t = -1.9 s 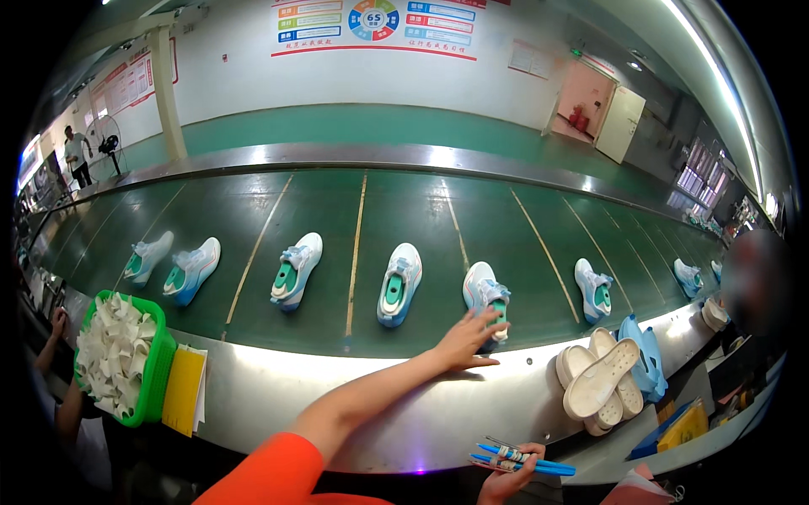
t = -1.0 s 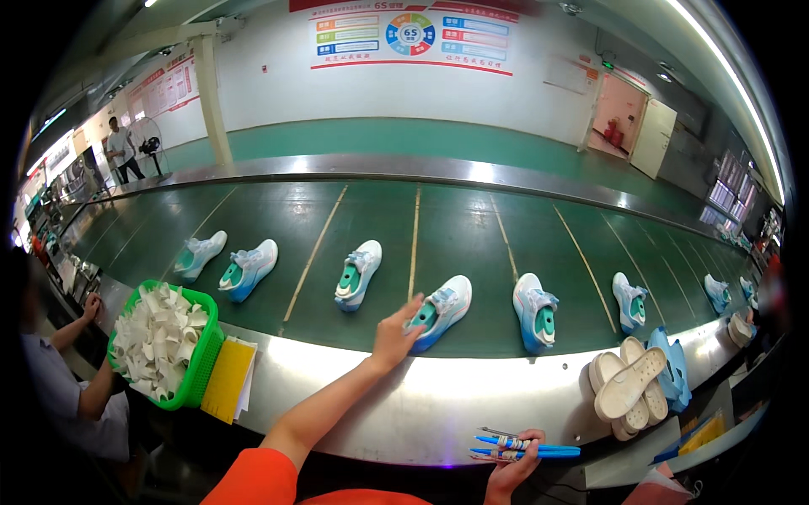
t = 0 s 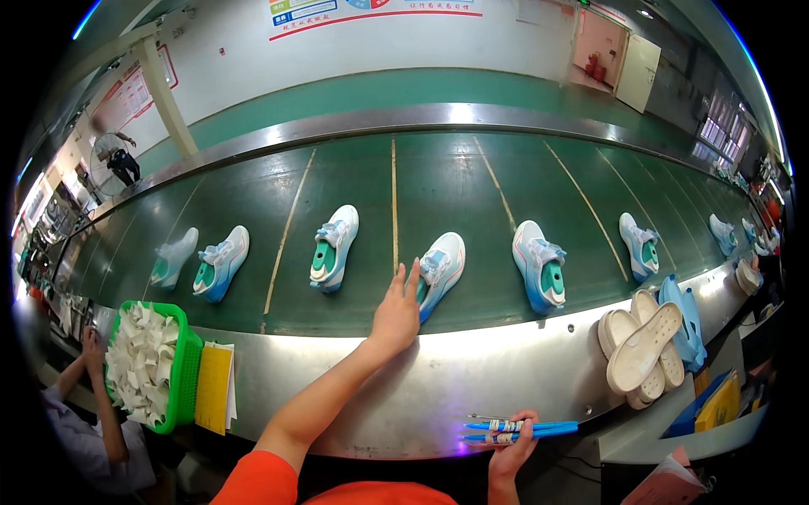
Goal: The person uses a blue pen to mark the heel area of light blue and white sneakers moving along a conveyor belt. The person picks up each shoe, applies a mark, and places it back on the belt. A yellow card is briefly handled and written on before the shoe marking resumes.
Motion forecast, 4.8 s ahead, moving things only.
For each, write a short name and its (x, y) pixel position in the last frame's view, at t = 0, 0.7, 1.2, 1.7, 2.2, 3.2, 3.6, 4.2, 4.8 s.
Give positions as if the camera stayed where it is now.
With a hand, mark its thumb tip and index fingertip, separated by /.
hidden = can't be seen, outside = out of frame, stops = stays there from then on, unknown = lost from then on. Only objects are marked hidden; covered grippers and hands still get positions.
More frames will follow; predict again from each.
bundle of blue pens: (516, 431) (520, 435) (515, 435) (513, 431) (525, 441) (505, 490) (448, 495) (431, 491) (423, 494)
light blue and white sneaker: (437, 273) (435, 278) (415, 313) (392, 383) (392, 383) (389, 443) (386, 446) (383, 447) (377, 448)
left hand: (419, 306)/(416, 263) (430, 322)/(403, 275) (400, 343)/(387, 325) (380, 468)/(373, 426) outside (412, 436)/(409, 400) (408, 441)/(406, 401) (408, 445)/(405, 405) (401, 447)/(398, 408)
right hand: (531, 420)/(517, 420) (534, 422)/(520, 424) (534, 421)/(520, 423) (526, 421)/(511, 418) (538, 435)/(523, 435) (494, 497)/(542, 471) outside/(482, 489) (413, 494)/(478, 493) (408, 498)/(467, 501)

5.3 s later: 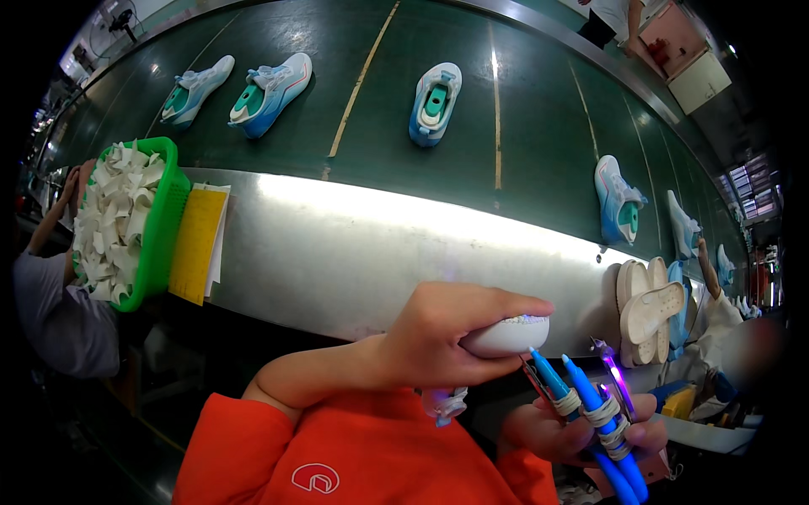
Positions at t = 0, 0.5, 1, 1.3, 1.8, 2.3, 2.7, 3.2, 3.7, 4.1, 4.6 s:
bundle of blue pens: (592, 419) (610, 432) (555, 370) (540, 369) (535, 375) (563, 449) (518, 463) (505, 468) (487, 469) (475, 472) (463, 485)
light blue and white sneaker: (480, 355) (477, 359) (427, 284) (420, 302) (415, 293) (418, 365) (395, 364) (380, 363) (360, 364) (348, 364) (333, 364)
left hand: (516, 359)/(545, 309) (512, 358)/(542, 313) (449, 223)/(433, 193) (433, 286)/(414, 220) (401, 372)/(422, 390) (420, 426)/(467, 363) (407, 417)/(443, 357) (391, 425)/(424, 359) (381, 417)/(406, 351) unknown
right hand: (600, 405)/(602, 417) (621, 427)/(657, 432) (590, 361)/(573, 352) (571, 357)/(551, 352) (562, 361)/(542, 359) (597, 460)/(570, 428) (537, 485)/(520, 442) (521, 503)/(501, 448) (501, 504)/(483, 447) outside/(472, 451) outside/(455, 461)

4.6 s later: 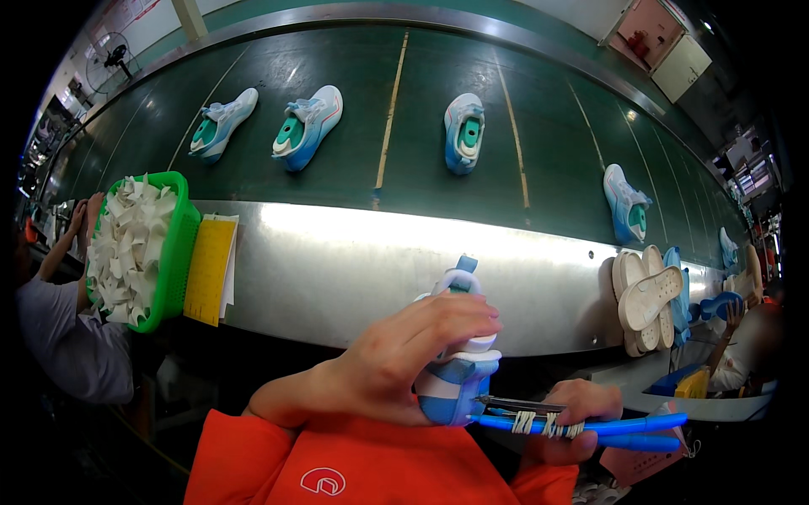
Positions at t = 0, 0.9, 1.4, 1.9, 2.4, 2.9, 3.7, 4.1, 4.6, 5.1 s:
bundle of blue pens: (574, 425) (607, 433) (580, 364) (565, 338) (553, 343) (535, 337) (549, 372) (525, 400) (502, 391) (499, 390)
light blue and white sneaker: (455, 350) (445, 339) (457, 304) (530, 158) (534, 163) stops
light blue and white sneaker: (464, 133) (464, 133) (464, 133) (464, 133) (471, 127) (399, 264) (409, 320) (402, 330) (397, 327) (391, 327)
left hand: (462, 409)/(499, 329) (460, 393)/(492, 305) (432, 379)/(458, 393) (524, 235)/(545, 193) (472, 160)/(454, 121) (394, 352)/(371, 259) (452, 298)/(442, 249) (450, 322)/(448, 272) (448, 323)/(446, 273) (443, 324)/(440, 272)
right hand: (589, 449)/(559, 412) (626, 452)/(613, 405) (603, 359)/(588, 354) (584, 331)/(570, 329) (573, 331)/(558, 329) (559, 324)/(542, 322) (534, 365)/(568, 356) (519, 417)/(521, 373) (461, 409)/(534, 412) (461, 376)/(534, 393)

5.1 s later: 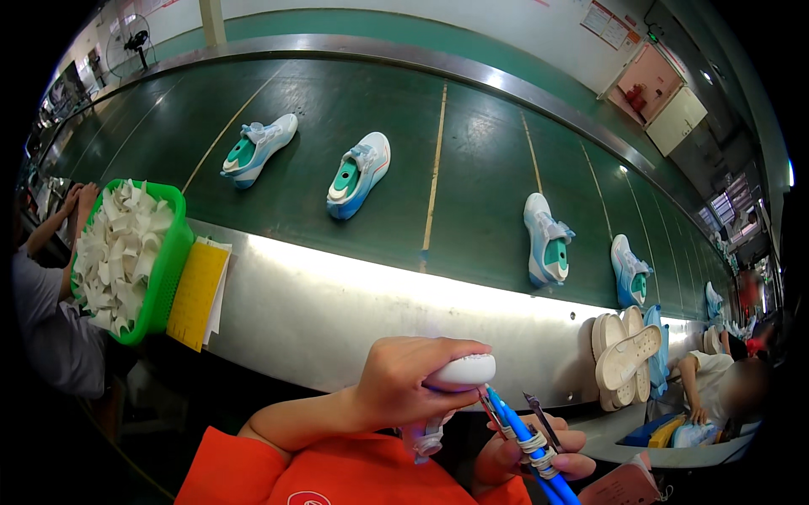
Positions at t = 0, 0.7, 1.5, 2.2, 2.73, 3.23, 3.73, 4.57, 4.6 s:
bundle of blue pens: (532, 444) (555, 445) (595, 433) (518, 416) (537, 433) (521, 492) (513, 496) (501, 502) (499, 501)
light blue and white sneaker: (442, 396) (445, 402) (438, 393) (393, 366) (397, 393) (409, 408) (408, 405) stops
left hand: (478, 391)/(485, 350) (475, 400)/(490, 359) (470, 381)/(472, 343) (397, 393)/(383, 319) (395, 437)/(423, 417) (410, 457)/(447, 406) (407, 463)/(441, 403) unknown
right hand: (506, 437)/(556, 445) (511, 435)/(578, 430) (582, 426)/(619, 414) (545, 403)/(524, 400) (571, 420)/(545, 419) (547, 501)/(525, 472) outside/(516, 478) outside/(506, 487) outside/(504, 486)

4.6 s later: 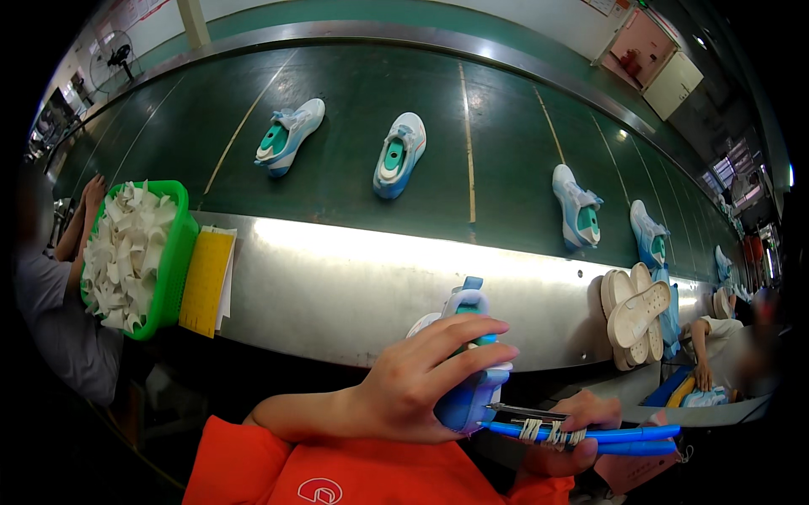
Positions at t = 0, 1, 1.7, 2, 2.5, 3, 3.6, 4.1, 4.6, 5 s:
bundle of blue pens: (574, 433) (571, 445) (562, 446) (556, 446) (544, 458) (595, 460) (563, 386) (574, 387) (548, 368) (536, 364)
light blue and white sneaker: (576, 207) (576, 207) (576, 207) (576, 207) (576, 207) (576, 207) (448, 307) (537, 192) (547, 194) (547, 194)
light blue and white sneaker: (470, 364) (472, 362) (470, 360) (467, 359) (463, 357) (468, 363) (407, 154) (407, 154) (407, 154) hidden
left hand: (478, 415)/(508, 351) (468, 413)/(501, 347) (457, 413)/(490, 345) unknown
right hand: (593, 440)/(572, 422) (575, 466)/(563, 428) (561, 470)/(555, 428) (559, 472)/(552, 429) (517, 492)/(532, 444) (610, 465)/(604, 428) (590, 390)/(577, 378) (595, 394)/(582, 380) (570, 368)/(556, 360) (523, 357)/(550, 355)

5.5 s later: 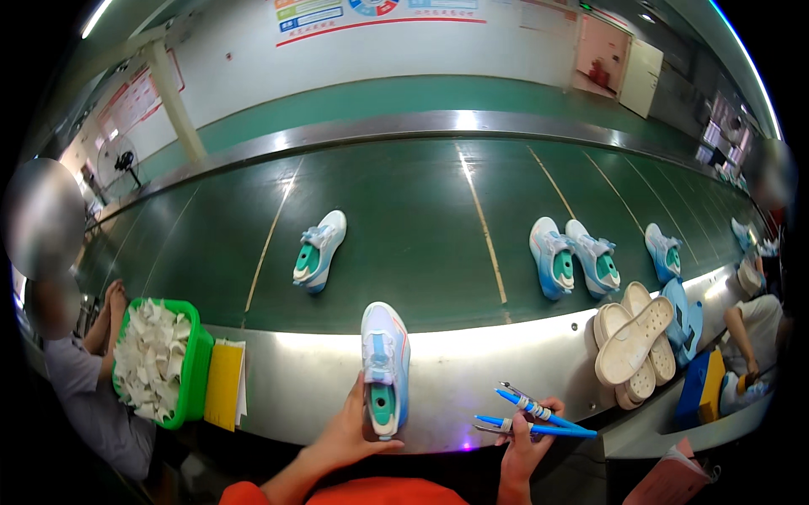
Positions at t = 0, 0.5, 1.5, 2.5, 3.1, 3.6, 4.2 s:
bundle of blue pens: (531, 418) (528, 430) (500, 461) (509, 469) (554, 483) (522, 446) (494, 440)
light blue and white sneaker: (384, 367) (392, 368) (385, 428) (397, 443) (403, 454) (379, 408) (373, 423)
left hand: (395, 435)/(359, 372) (399, 316)/(390, 306) (426, 422)/(423, 386) (436, 441)/(434, 405) (438, 454)/(439, 421) (411, 377)/(403, 348) (366, 469)/(361, 444)
right hand: (518, 416)/(545, 404) (518, 425)/(543, 411) (516, 459)/(479, 442) (523, 464)/(491, 455) (542, 475)/(572, 437) (509, 442)/(548, 424) (489, 434)/(506, 424)

